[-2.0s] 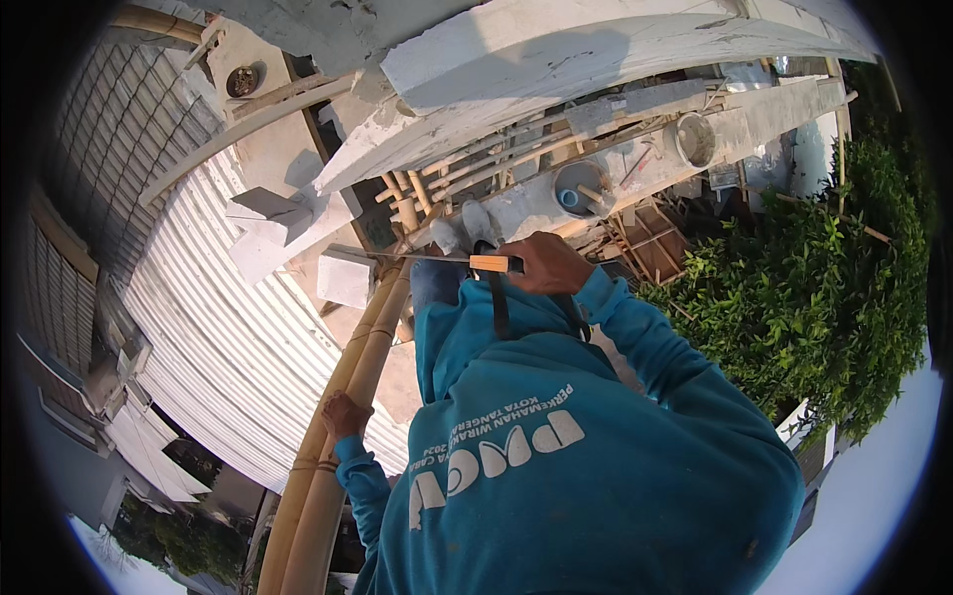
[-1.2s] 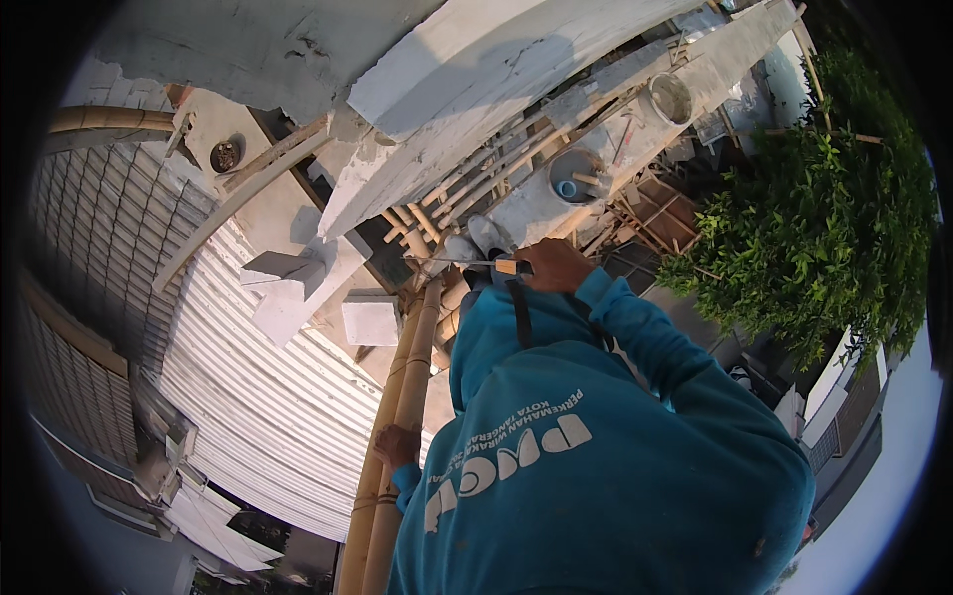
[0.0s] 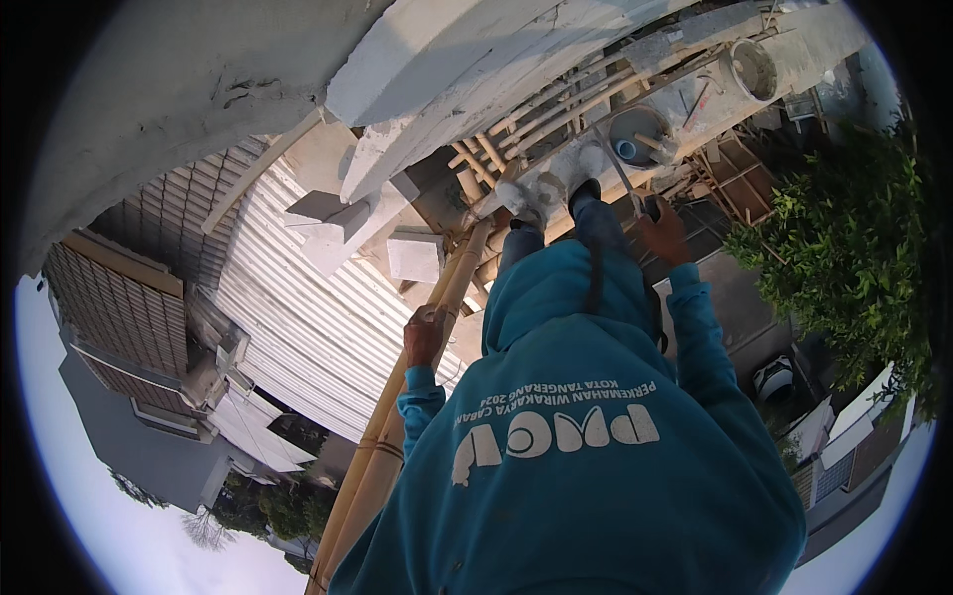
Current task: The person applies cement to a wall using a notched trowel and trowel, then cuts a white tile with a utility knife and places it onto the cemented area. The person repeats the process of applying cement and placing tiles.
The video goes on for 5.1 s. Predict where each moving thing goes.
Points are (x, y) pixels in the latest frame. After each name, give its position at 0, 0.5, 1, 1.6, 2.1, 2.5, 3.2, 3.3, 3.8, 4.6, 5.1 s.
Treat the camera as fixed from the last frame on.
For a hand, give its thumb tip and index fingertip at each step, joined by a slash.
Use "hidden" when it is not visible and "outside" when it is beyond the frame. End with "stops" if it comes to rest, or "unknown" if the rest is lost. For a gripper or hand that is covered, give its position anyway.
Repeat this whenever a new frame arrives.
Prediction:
hand saw with orange handle: (625, 178) (625, 165) (597, 154) (560, 171) (548, 169) (561, 159) (640, 99) (648, 88) (674, 89) (675, 112) (673, 122)
notched trowel with wooden handle: (657, 146) (657, 146) (657, 146) (657, 146) (658, 150) (672, 173) (752, 151) (770, 146) (880, 156) hidden hidden
left hand: (443, 307)/(433, 309) (553, 206)/(545, 204) (592, 161)/(582, 176) (556, 165)/(552, 166) (534, 181)/(531, 187) (545, 168)/(538, 175) (599, 140)/(575, 153) (602, 138)/(577, 154) (597, 162)/(565, 177) (582, 193)/(555, 204) (573, 200)/(550, 205)
right hand: (640, 216)/(653, 198) (626, 206)/(634, 185) (586, 229)/(595, 202) (625, 180)/(626, 167) (651, 154)/(650, 146) (671, 187)/(676, 183) (761, 198)/(740, 186) (777, 199)/(753, 185) (823, 188)/(815, 179) (834, 178)/(849, 184) (841, 186)/(857, 192)

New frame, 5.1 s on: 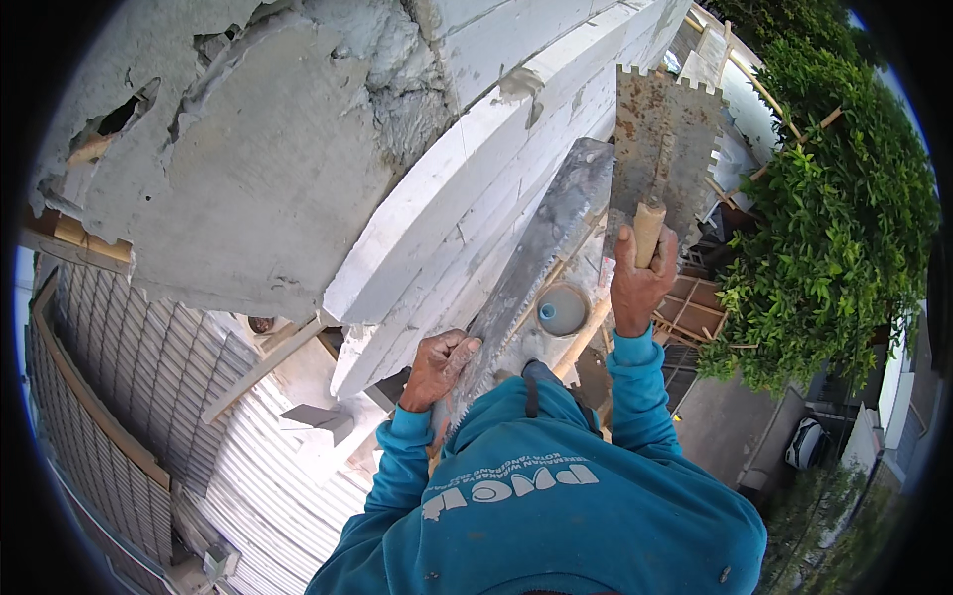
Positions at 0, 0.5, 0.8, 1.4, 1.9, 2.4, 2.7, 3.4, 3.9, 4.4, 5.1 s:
hand saw with orange handle: (524, 272) (526, 282) (523, 283) (516, 291) (506, 290) (506, 293) (511, 292) (521, 293) (517, 297) (503, 289) (511, 299)
notched trowel with wooden handle: (660, 164) (659, 196) (638, 208) (619, 227) (647, 188) (638, 186) (650, 188) (654, 198) (614, 231) (659, 197) (620, 219)
left hand: (478, 344)/(470, 356) (478, 357)/(460, 355) (475, 363)/(460, 355) (468, 363)/(451, 364) (464, 364)/(448, 368) (464, 369)/(450, 374) (464, 370)/(452, 372) (474, 371)/(453, 376) (467, 374)/(453, 367) (461, 367)/(450, 369) (467, 380)/(453, 376)
right hand: (622, 231)/(641, 224) (668, 239)/(642, 246) (667, 240)/(634, 253) (659, 234)/(628, 254) (610, 254)/(621, 256) (601, 259)/(616, 257) (605, 263)/(623, 255) (630, 260)/(624, 260) (654, 254)/(622, 269) (606, 265)/(620, 265) (632, 255)/(610, 267)

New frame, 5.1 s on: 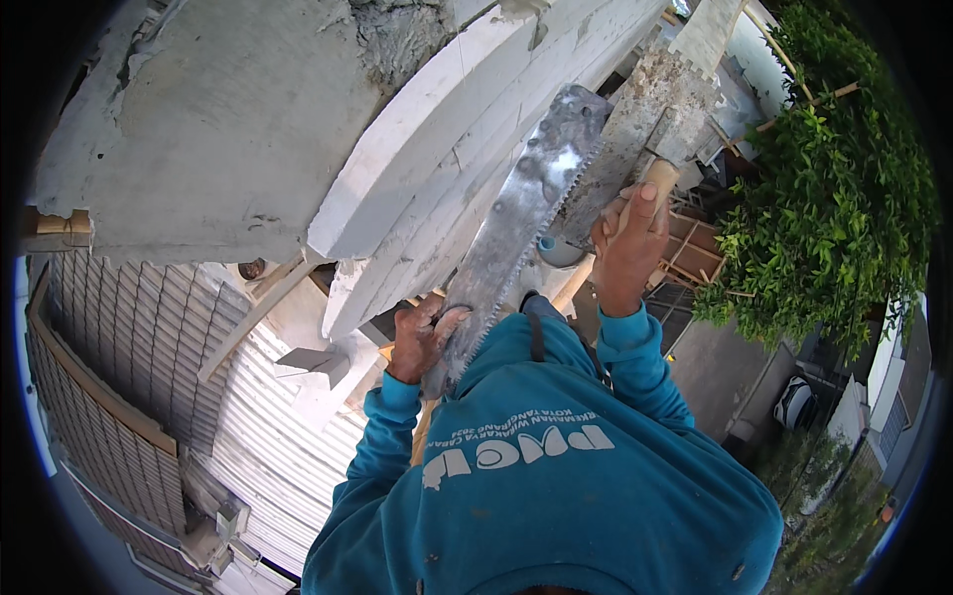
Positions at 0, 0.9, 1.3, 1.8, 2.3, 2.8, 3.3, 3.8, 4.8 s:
notched trowel with wooden handle: (640, 141) (651, 118) (660, 128) (607, 163) (650, 117) (665, 120) (630, 143) (606, 159) (610, 167)
right hand: (654, 182)/(627, 195) (608, 204)/(615, 194) (611, 207)/(614, 199) (648, 187)/(614, 203) (593, 206)/(610, 197) (599, 210)/(622, 198) (643, 185)/(618, 193) (634, 181)/(607, 194) (644, 194)/(612, 205)

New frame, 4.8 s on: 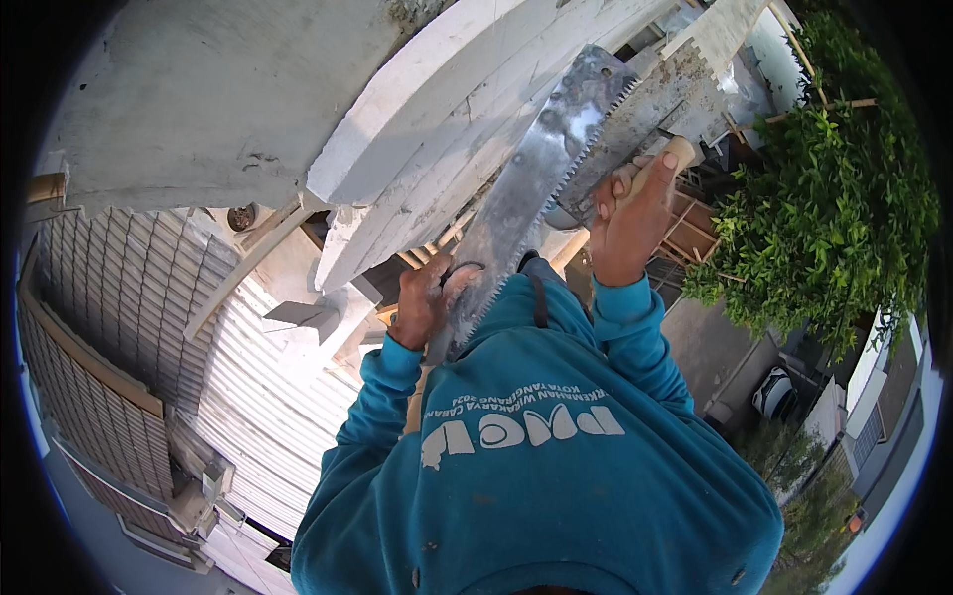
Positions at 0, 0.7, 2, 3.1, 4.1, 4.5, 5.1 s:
hand saw with orange handle: (524, 187) (518, 172) (517, 178) (517, 177) (515, 173) (509, 177) (513, 168)
notched trowel with wooden handle: (643, 126) (675, 90) (668, 93) (615, 130) (624, 114) (601, 129) (649, 91)
left hand: (472, 273)/(458, 264) (470, 257)/(450, 258) (474, 259)/(455, 258) (475, 259)/(452, 265) (475, 258)/(456, 257) (471, 261)/(454, 256) (473, 248)/(451, 251)
right hand: (677, 158)/(640, 165) (630, 156)/(624, 156) (638, 153)/(621, 158) (654, 150)/(616, 158) (645, 156)/(613, 162) (646, 155)/(609, 165) (597, 174)/(601, 169)

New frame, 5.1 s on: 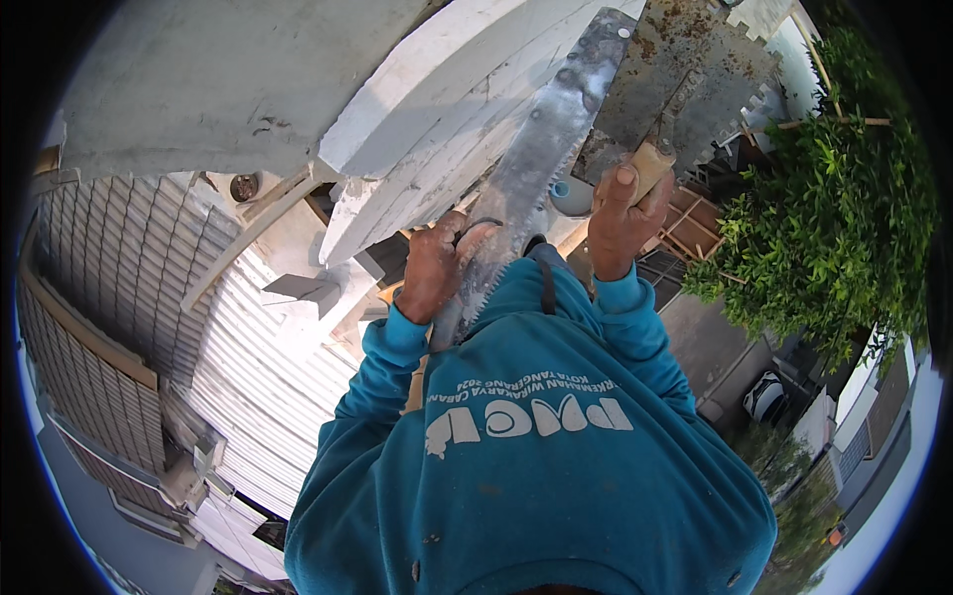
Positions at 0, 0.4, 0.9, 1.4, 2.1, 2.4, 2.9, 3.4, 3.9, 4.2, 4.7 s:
hand saw with orange handle: (536, 153) (536, 156) (527, 156) (532, 152) (534, 159) (535, 152) (524, 145) (534, 145) (510, 171) (517, 182) (514, 183)
notched trowel with wooden handle: (685, 89) (652, 107) (629, 109) (671, 88) (628, 118) (652, 106) (653, 131) (649, 140) (610, 208) (585, 200) (579, 216)
left hand: (489, 233)/(465, 235) (494, 238)/(475, 233) (492, 239)/(470, 237) (494, 231)/(473, 231) (497, 235)/(473, 238) (500, 231)/(472, 228) (487, 229)/(461, 233) (488, 228)/(463, 231) (484, 218)/(464, 232) (500, 208)/(484, 219) (504, 202)/(492, 212)
right hand: (628, 167)/(629, 162) (665, 155)/(633, 158) (654, 146)/(622, 156) (616, 169)/(617, 162) (667, 155)/(630, 163) (651, 154)/(626, 157) (706, 166)/(678, 161) (691, 175)/(671, 169) (605, 208)/(608, 212) (582, 207)/(589, 212) (576, 227)/(584, 232)

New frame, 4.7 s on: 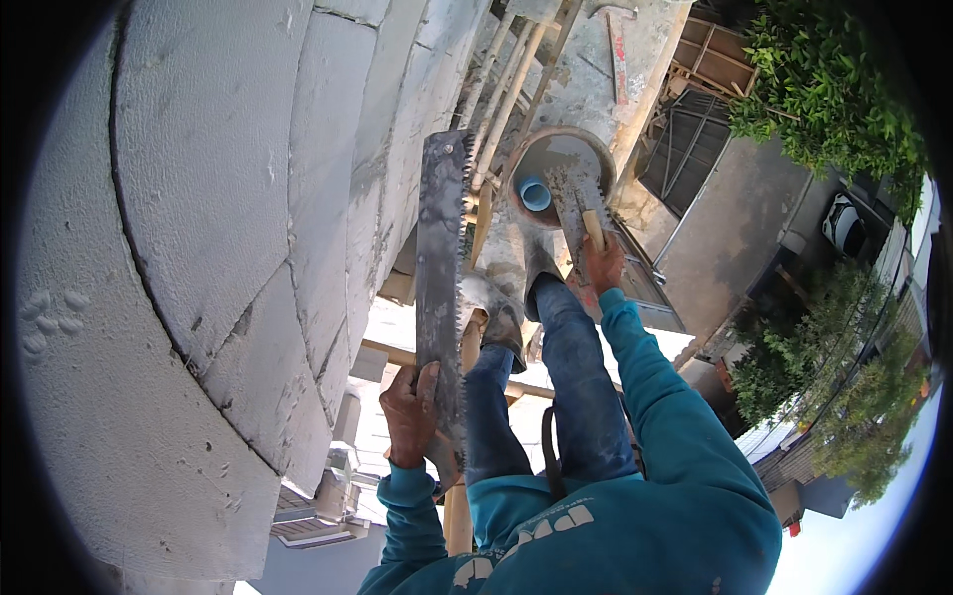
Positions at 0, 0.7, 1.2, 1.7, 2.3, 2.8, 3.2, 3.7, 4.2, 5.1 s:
hand saw with orange handle: (438, 297) (442, 273) (444, 275) (447, 267) (454, 265) (446, 267) (450, 268) (426, 372) (375, 519) (382, 570)
pointed mortar trowel: hidden outside outside outside (655, 5) (693, 12) (649, 8) (704, 172) (632, 399) outside
left hand: (432, 366)/(426, 384) (437, 333)/(433, 347) (439, 331)/(437, 344) (440, 329)/(435, 344) (448, 319)/(444, 333) (440, 336)/(436, 350) (442, 335)/(437, 351) (412, 419)/(442, 433) (367, 538)/(418, 516) (352, 576)/(400, 564)
right hand: (583, 231)/(598, 225) outside outside (665, 40)/(661, 51) (625, 36)/(646, 45) (683, 60)/(700, 55) (656, 61)/(664, 34) (677, 254)/(677, 244) (595, 436)/(600, 421) (559, 544)/(565, 525)

